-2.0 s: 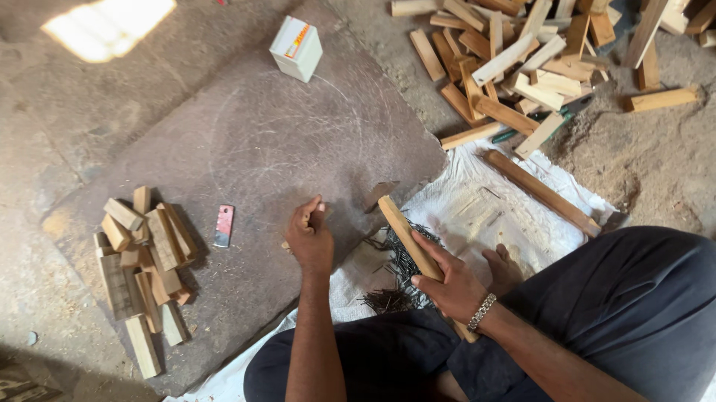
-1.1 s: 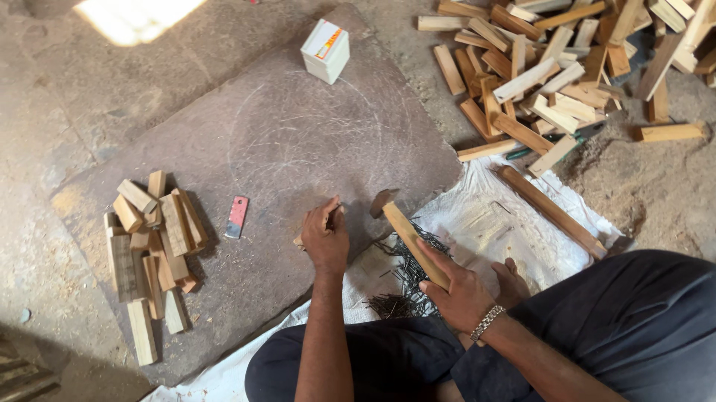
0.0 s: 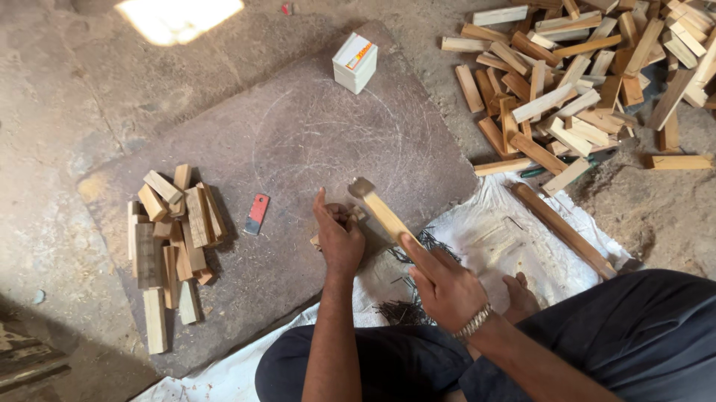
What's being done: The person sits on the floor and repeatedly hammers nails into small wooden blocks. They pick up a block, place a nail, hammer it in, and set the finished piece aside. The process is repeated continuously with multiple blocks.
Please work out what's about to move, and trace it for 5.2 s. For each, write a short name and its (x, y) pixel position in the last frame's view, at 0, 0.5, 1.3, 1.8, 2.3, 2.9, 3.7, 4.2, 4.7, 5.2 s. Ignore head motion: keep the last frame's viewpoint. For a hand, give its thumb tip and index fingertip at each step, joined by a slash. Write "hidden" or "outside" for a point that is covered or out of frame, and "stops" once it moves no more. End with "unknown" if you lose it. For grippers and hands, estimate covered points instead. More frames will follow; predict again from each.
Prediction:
wooden-handled hammer: (397, 229) (427, 261) (449, 268) (446, 266) (443, 271) (447, 274) (445, 270) (441, 264) (437, 262) (447, 272)
greyish pale wooden block: (338, 228) (334, 225) (574, 102) (567, 120) stops
pale cream wooden block: (156, 320) (156, 320) (156, 320) (156, 311) (216, 274) (357, 221) (334, 228) stops
left hand: (351, 221)/(319, 190) (350, 213)/(337, 187) (428, 207)/(415, 182) (173, 319)/(150, 318) (218, 287)/(223, 269) (351, 234)/(346, 217) (428, 288)/(424, 287) (431, 284)/(427, 281) (430, 275)/(420, 279) (397, 264)/(396, 257)
right hand: (414, 272)/(407, 235) (420, 287)/(423, 244) (443, 283)/(444, 245) (445, 286)/(448, 248) (441, 290)/(443, 249) (441, 298)/(449, 253) (436, 293)/(442, 247) (436, 293)/(442, 250) (434, 293)/(440, 250) (441, 298)/(447, 252)

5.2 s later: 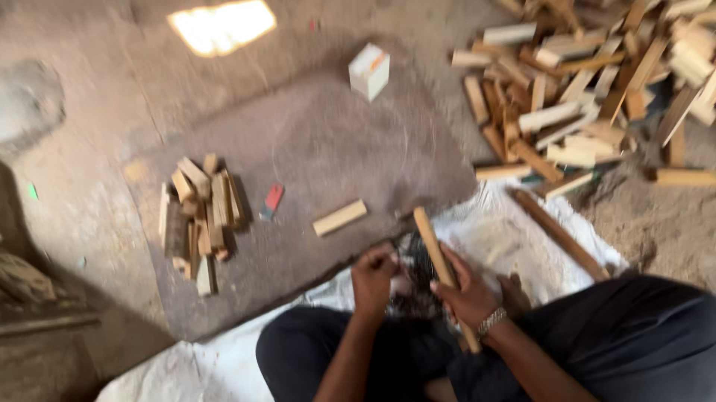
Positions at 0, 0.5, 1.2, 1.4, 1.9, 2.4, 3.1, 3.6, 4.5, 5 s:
wooden-handled hammer: (440, 264) (440, 262) (439, 264) (439, 265) (412, 237) (397, 218) (388, 226) (426, 252) (423, 244) (410, 232)
pale cream wooden block: (339, 218) (342, 217) (340, 217) (339, 217) (338, 217) (338, 217) (337, 216) (338, 215) (357, 209) (346, 222)
small dark nail: (392, 261) (348, 210) (350, 211) (348, 212) (350, 213) (348, 213) (347, 211) hidden hidden hidden
left hand: (393, 252)/(393, 246) (354, 206)/(353, 202) (356, 205)/(357, 201) (356, 206)/(358, 200) (361, 210)/(346, 189) (362, 211)/(334, 184) (352, 212)/(323, 180) (336, 222)/(334, 200) (361, 216)/(352, 199) (416, 288)/(413, 280)
right hand: (431, 286)/(442, 246) (431, 287)/(442, 245) (429, 288)/(441, 248) (430, 290)/(441, 249) (414, 277)/(417, 233) (403, 257)/(404, 218) (401, 260)/(399, 225) (409, 274)/(425, 227) (417, 270)/(429, 227) (410, 271)/(416, 226)

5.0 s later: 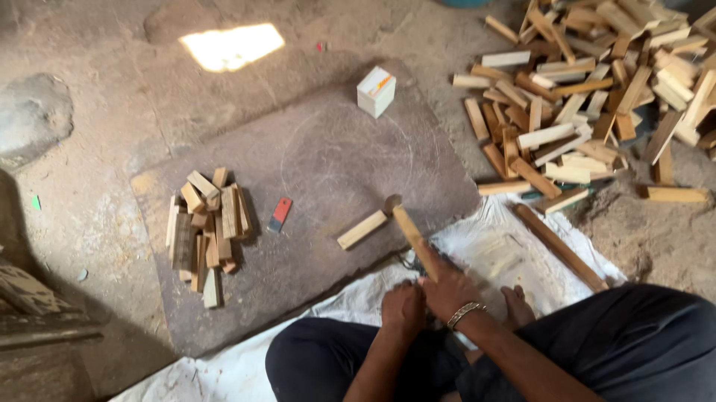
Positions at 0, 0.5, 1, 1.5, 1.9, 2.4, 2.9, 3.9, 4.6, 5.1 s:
wooden-handled hammer: (418, 243) (441, 275) (446, 278) (441, 276) (441, 276) (441, 275) (427, 255) (417, 232) (434, 289) (439, 283)
pale cream wooden block: (361, 229) (361, 229) (361, 229) (359, 233) (358, 233) (357, 233) (354, 234) (352, 234) (356, 232) (459, 136)
small dark nail: hidden (414, 283) (392, 260) (360, 229) (360, 231) (359, 231) (365, 230) (358, 228) hidden hidden
left hand: (423, 300)/(421, 292) (415, 281)/(412, 280) (393, 260)/(394, 255) (366, 225)/(367, 218) (364, 225)/(367, 216) (366, 224)/(368, 216) (373, 226)/(365, 207) (367, 229)/(344, 201) (365, 231)/(358, 209) (447, 166)/(447, 153)
right hand: (419, 282)/(424, 237) (436, 303)/(443, 260) (437, 299)/(444, 260) (435, 299)/(442, 259) (434, 298)/(441, 259) (434, 298)/(443, 260) (430, 292)/(433, 249) (421, 272)/(426, 233) (426, 309)/(439, 269) (432, 298)/(439, 266)

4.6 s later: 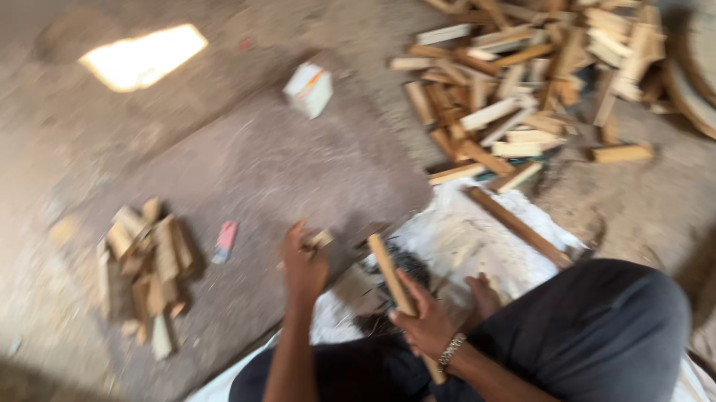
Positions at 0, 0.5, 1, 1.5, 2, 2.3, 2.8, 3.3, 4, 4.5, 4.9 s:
wooden-handled hammer: (398, 293) (404, 284) (402, 280) (400, 284) (403, 286) (402, 283) (392, 270) (392, 271) (398, 275) (402, 284) (412, 305)
pale cream wooden block: (308, 249) (400, 129) (509, 89) stops
tan striped wooden block: (168, 248) (168, 248) (172, 242) (236, 230) (304, 237) (304, 235) (307, 243) stops
left hand: (319, 244)/(308, 223) (391, 165)/(389, 151) (197, 248)/(167, 260) (226, 250)/(241, 250) (293, 250)/(273, 241) (309, 242)/(303, 227) (387, 293)/(378, 278) (400, 292)/(394, 279) (375, 273)/(376, 278) (335, 267)/(335, 261) (421, 230)/(415, 211)
right hand: (392, 315)/(401, 269) (397, 302)/(402, 265) (396, 301)/(401, 261) (393, 302)/(398, 263) (397, 311)/(404, 266) (396, 309)/(403, 263) (380, 296)/(388, 243) (375, 297)/(383, 243) (389, 300)/(397, 253) (393, 311)/(402, 263) (396, 306)/(394, 284)

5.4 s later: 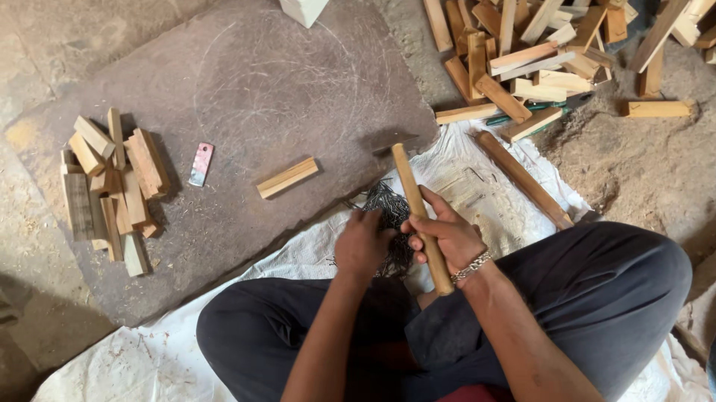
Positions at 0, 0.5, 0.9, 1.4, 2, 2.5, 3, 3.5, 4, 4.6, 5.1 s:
wooden-handled hammer: (417, 207) (413, 206) (412, 207) (412, 207) (367, 215) (390, 222) (388, 222) (389, 220) (368, 201) (341, 172) (348, 178)
small dark nail: hidden hidden hidden (381, 226) (345, 234) (310, 191) (294, 160) (294, 161) (297, 165) (295, 164) (290, 161)
left hand: (388, 233)/(378, 218) (391, 226)/(386, 227) (392, 229)/(389, 229) (376, 221)/(377, 221) (334, 234)/(331, 226) (316, 191)/(314, 186) (298, 155)/(296, 149) (301, 155)/(302, 150) (306, 156)/(300, 143) (311, 159)/(278, 129) (301, 161)/(263, 126)
right hand: (412, 221)/(413, 188) (406, 224)/(412, 190) (406, 225)/(411, 192) (405, 224)/(412, 191) (366, 241)/(371, 200) (386, 241)/(391, 203) (387, 238)/(383, 215) (396, 239)/(389, 224) (377, 244)/(389, 202) (351, 222)/(362, 175) (358, 224)/(372, 184)

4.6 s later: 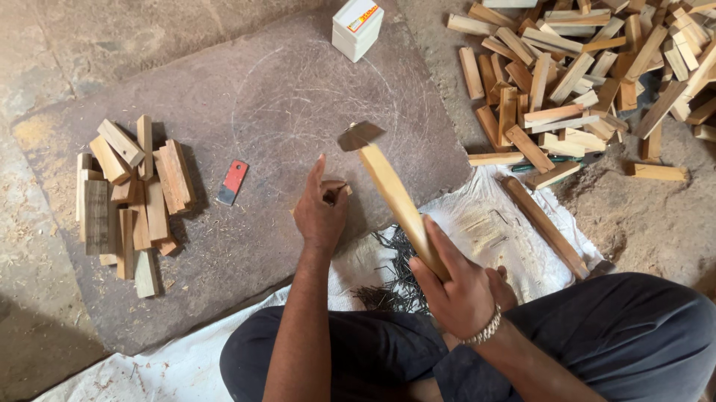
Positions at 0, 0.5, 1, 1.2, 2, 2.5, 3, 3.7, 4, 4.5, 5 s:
wooden-handled hammer: (405, 212) (405, 217) (414, 234) (421, 232) (423, 245) (400, 237) (416, 239) (419, 244) (421, 247) (423, 246) (417, 240)
small dark nail: hidden hidden hidden hidden hidden hidden hidden (344, 218) (336, 196) stops
left hand: (347, 191)/(321, 158) (341, 192)/(309, 154) (334, 185)/(323, 159) (312, 203)/(305, 188) (340, 205)/(331, 188) (411, 280)/(407, 271) (417, 269)/(414, 267) (353, 213)/(351, 216) (343, 188)/(343, 183) (343, 187)/(343, 183) (346, 192)/(341, 175)
right hand: (411, 263)/(428, 217) (411, 264)/(430, 225) (400, 252)/(417, 208) (402, 259)/(418, 211) (420, 275)/(435, 240) (405, 271)/(416, 230) (414, 275)/(426, 237) (418, 278)/(425, 243) (421, 282)/(428, 246) (421, 283)/(428, 247) (419, 277)/(432, 234)

